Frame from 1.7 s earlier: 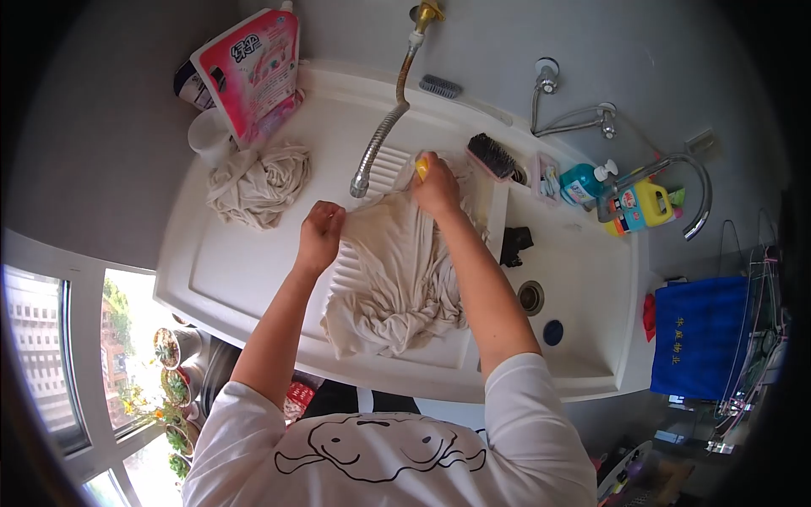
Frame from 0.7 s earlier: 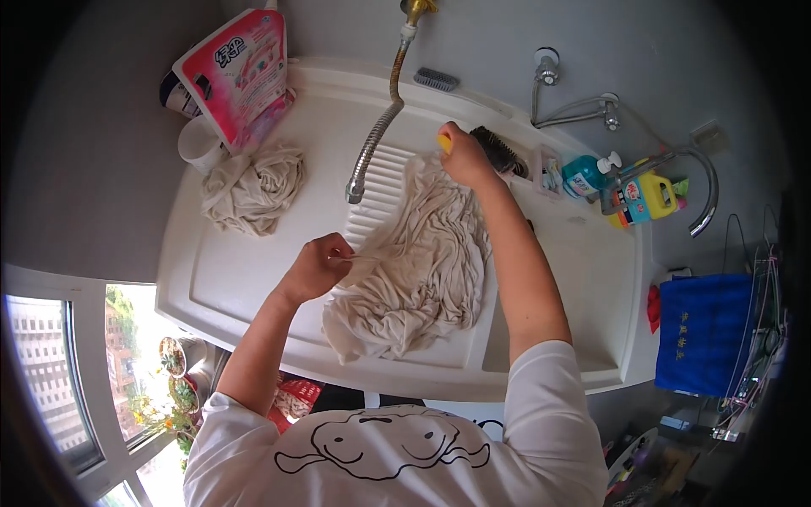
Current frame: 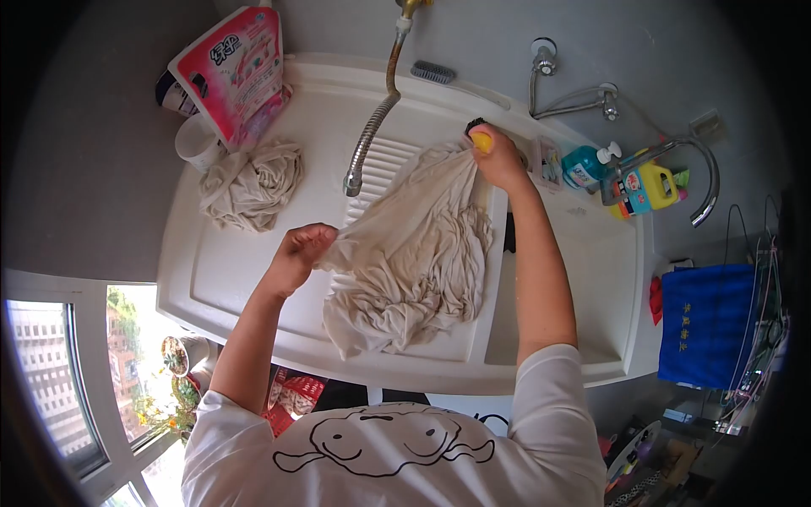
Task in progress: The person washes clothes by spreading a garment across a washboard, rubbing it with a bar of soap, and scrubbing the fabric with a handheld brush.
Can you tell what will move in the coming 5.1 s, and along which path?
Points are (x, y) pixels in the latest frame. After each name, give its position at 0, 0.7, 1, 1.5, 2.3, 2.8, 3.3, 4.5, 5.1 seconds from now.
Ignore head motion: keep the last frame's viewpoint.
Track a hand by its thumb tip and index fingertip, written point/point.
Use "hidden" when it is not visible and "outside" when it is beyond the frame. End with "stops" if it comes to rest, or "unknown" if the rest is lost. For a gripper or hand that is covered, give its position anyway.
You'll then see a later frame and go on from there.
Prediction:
yellow soap bar: (483, 141) (365, 206) (371, 190) (387, 180) (436, 133) (397, 172) (347, 196) (408, 200) (307, 200)
off-white garment with red mark: (409, 257) (407, 265) (400, 267) (396, 260) (385, 250) (394, 240) (404, 228) (390, 232) (392, 232)
left hand: (329, 237)/(337, 243) (321, 247)/(318, 254) (319, 251)/(319, 254) (300, 203)/(303, 211) (292, 261)/(291, 248) (344, 321)/(348, 297) (341, 325)/(343, 294) (276, 269)/(258, 248) (341, 306)/(320, 265)
right hand: (472, 153)/(470, 137) (354, 225)/(351, 206) (357, 208)/(358, 185) (381, 197)/(378, 178) (432, 145)/(441, 126) (395, 178)/(396, 156) (345, 215)/(338, 200) (392, 199)/(401, 181) (307, 218)/(294, 199)

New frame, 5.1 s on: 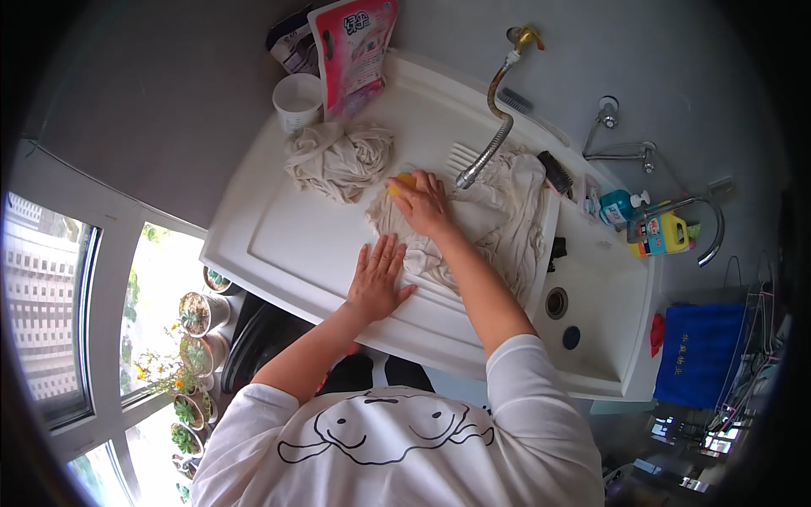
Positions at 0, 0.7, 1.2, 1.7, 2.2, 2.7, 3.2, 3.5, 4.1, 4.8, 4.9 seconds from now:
yellow soap bar: (402, 184) (477, 192) (447, 168) (437, 198) (490, 239) (530, 223) (528, 226) (536, 199) (462, 223) (496, 199) (470, 206)
off-white garment with red mark: (475, 228) (480, 260) (527, 243) (551, 243) (582, 270) (571, 311) (609, 313) (585, 266) (577, 231) (560, 244) (572, 241)
left hand: (414, 287)/(400, 245) (415, 287)/(401, 242) (447, 316)/(439, 261) (446, 316)/(439, 262) (446, 311)/(441, 259) (427, 206)/(425, 207) (420, 195)/(411, 190) (445, 236)/(460, 210) (400, 254)/(420, 240) (396, 248)/(416, 225) (396, 247)/(415, 224)
right hand: (397, 200)/(389, 180) (471, 192)/(479, 178) (437, 177)/(434, 159) (404, 245)/(398, 229) (450, 235)/(463, 218) (516, 236)/(535, 213) (530, 247)/(535, 221) (519, 211)/(548, 191) (503, 187)/(506, 185) (486, 208)/(491, 186) (453, 219)/(461, 196)

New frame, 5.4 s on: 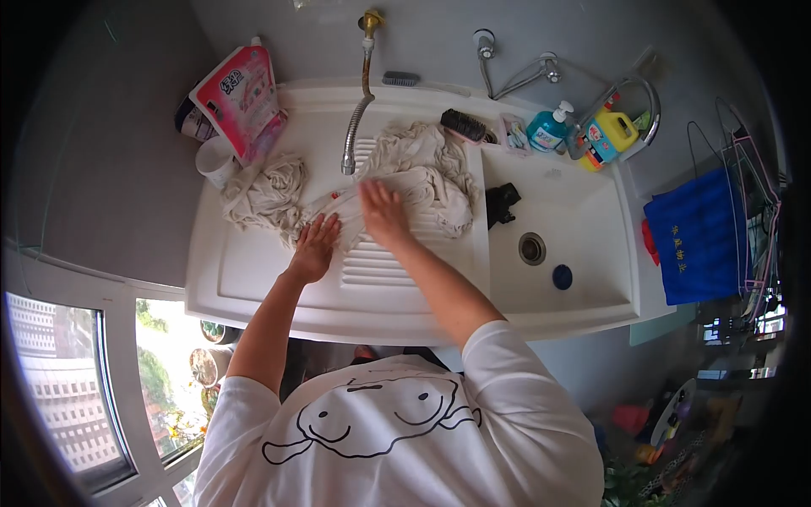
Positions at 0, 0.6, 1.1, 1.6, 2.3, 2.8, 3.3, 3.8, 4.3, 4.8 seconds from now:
yellow soap bar: (404, 174) (433, 159) (364, 240) (399, 237) (450, 233) (482, 185) (536, 180) (501, 217) (481, 223) (444, 236)
off-white garment with red mark: (412, 184) (389, 186) (365, 203) (292, 257) (217, 245) stops
off-white T-shirt: (265, 191) (265, 191) (265, 191) (263, 195) (398, 226) (420, 159) (385, 159) (315, 216) (317, 243) (332, 186)
left hand: (327, 249)/(337, 224) (332, 246)/(336, 218) (381, 263)/(357, 218) (261, 269)/(256, 249) (381, 222)/(371, 202) (400, 170)/(401, 157) (289, 65)/(297, 71) (206, 190)/(221, 188) (222, 221)/(210, 211) (302, 78)/(317, 86)
right hand: (369, 206)/(364, 185) (428, 171)/(443, 140) (365, 247)/(355, 239) (294, 210)/(288, 193) (426, 239)/(427, 222) (443, 131)/(441, 117) (489, 121)/(498, 134) (457, 174)/(461, 169) (452, 163)/(455, 171) (391, 194)/(393, 160)

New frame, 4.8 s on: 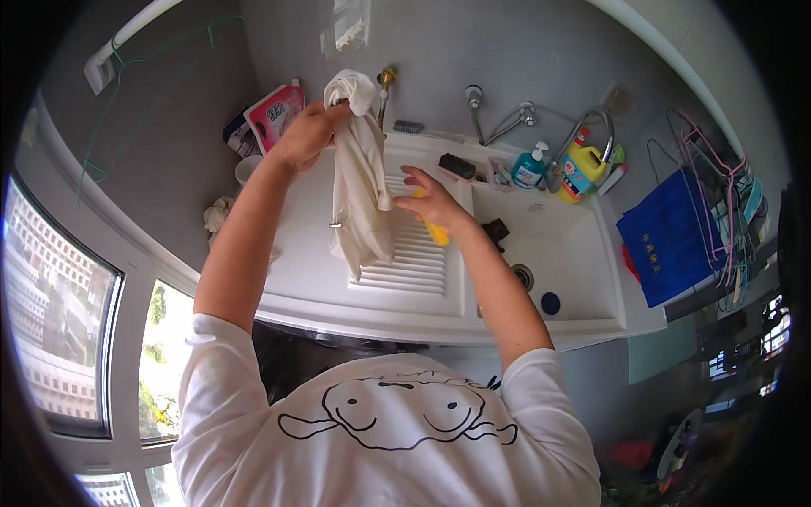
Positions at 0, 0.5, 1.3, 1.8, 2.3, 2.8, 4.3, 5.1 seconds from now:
yellow soap bar: (435, 226) (504, 123) (418, 257) (373, 263) (437, 275) (363, 180) (362, 215) (369, 181)
off-white T-shirt: (359, 177) (367, 157) (330, 197) (298, 195) (335, 228) (323, 225) (328, 222) (322, 231)
left hand: (350, 104)/(356, 112) (289, 87)/(293, 92) (294, 138)/(287, 134) (301, 104)/(293, 104) (382, 218)/(368, 192) (385, 258)/(354, 231) (384, 261)/(343, 227) (383, 258)/(355, 228)
right hand: (397, 195)/(399, 174) (489, 70)/(485, 76) (389, 225)/(395, 224) (340, 228)/(342, 239) (403, 245)/(408, 247) (364, 191)/(356, 175) (364, 231)/(351, 220) (367, 189)/(364, 178)

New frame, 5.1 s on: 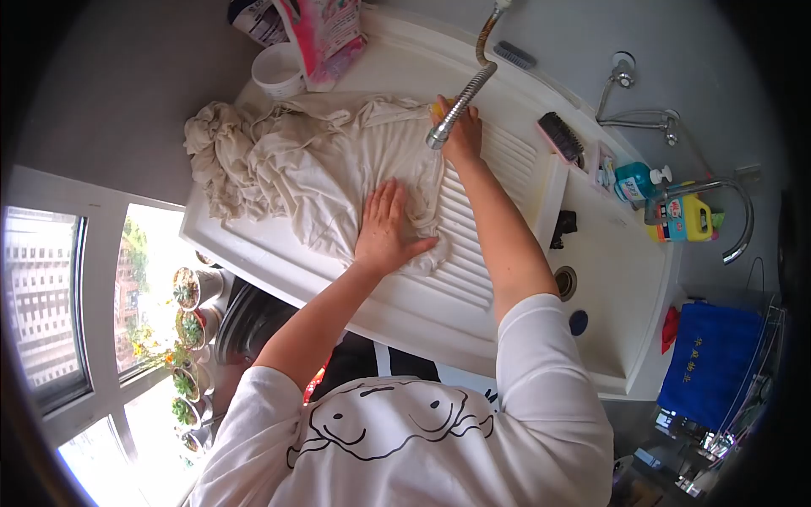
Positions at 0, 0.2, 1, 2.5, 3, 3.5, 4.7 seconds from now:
yellow soap bar: (440, 112) (388, 171) (536, 134) (451, 228) (443, 149) (476, 171) (433, 162)
off-white T-shirt: (352, 175) (348, 172) (352, 149) (347, 177) (345, 183) (361, 187) (346, 192)
left hand: (429, 240)/(401, 186) (373, 243)/(374, 218) (366, 118)/(358, 101) (402, 204)/(408, 170) (401, 214)/(408, 187) (457, 238)/(458, 232) (408, 276)/(393, 233)
right hand: (434, 123)/(434, 105) (392, 190)/(380, 166) (516, 133)/(535, 129) (404, 205)/(411, 177) (442, 165)/(450, 143) (468, 188)/(484, 164) (421, 176)/(426, 153)

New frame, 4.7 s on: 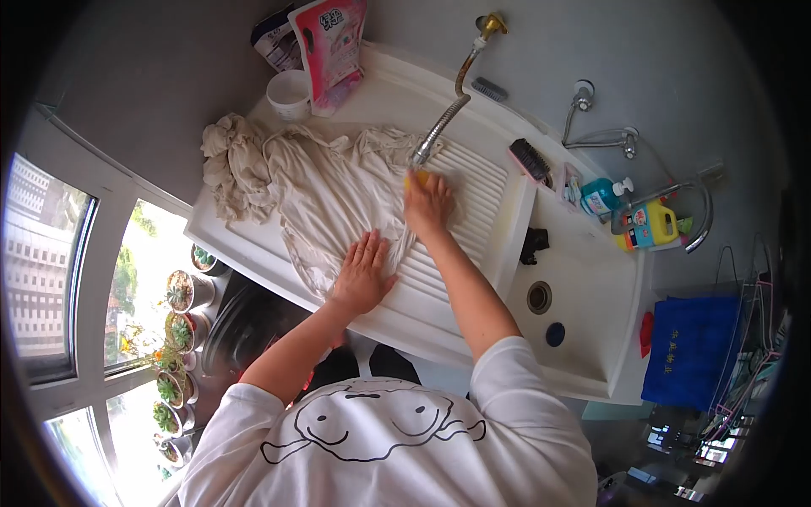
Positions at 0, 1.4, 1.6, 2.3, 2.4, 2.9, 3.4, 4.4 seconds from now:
yellow soap bar: (417, 180) (395, 186) (439, 161) (408, 166) (372, 165) (399, 122) (423, 144) (540, 190)
off-white T-shirt: (342, 203) (407, 244) (406, 244) (405, 229) (410, 229) (402, 229) (398, 245) (424, 223)
left hand: (394, 277)/(382, 239) (375, 221)/(379, 202) (377, 221)/(379, 202) (374, 210)/(368, 177) (374, 223)/(368, 190) (370, 226)/(366, 198) (366, 220)/(361, 188) (370, 211)/(370, 201)
right hand: (406, 192)/(411, 172) (389, 201)/(387, 181) (418, 179)/(421, 160) (404, 180)/(408, 157) (370, 181)/(366, 160) (384, 135)/(385, 122) (425, 153)/(433, 138) (534, 203)/(551, 187)

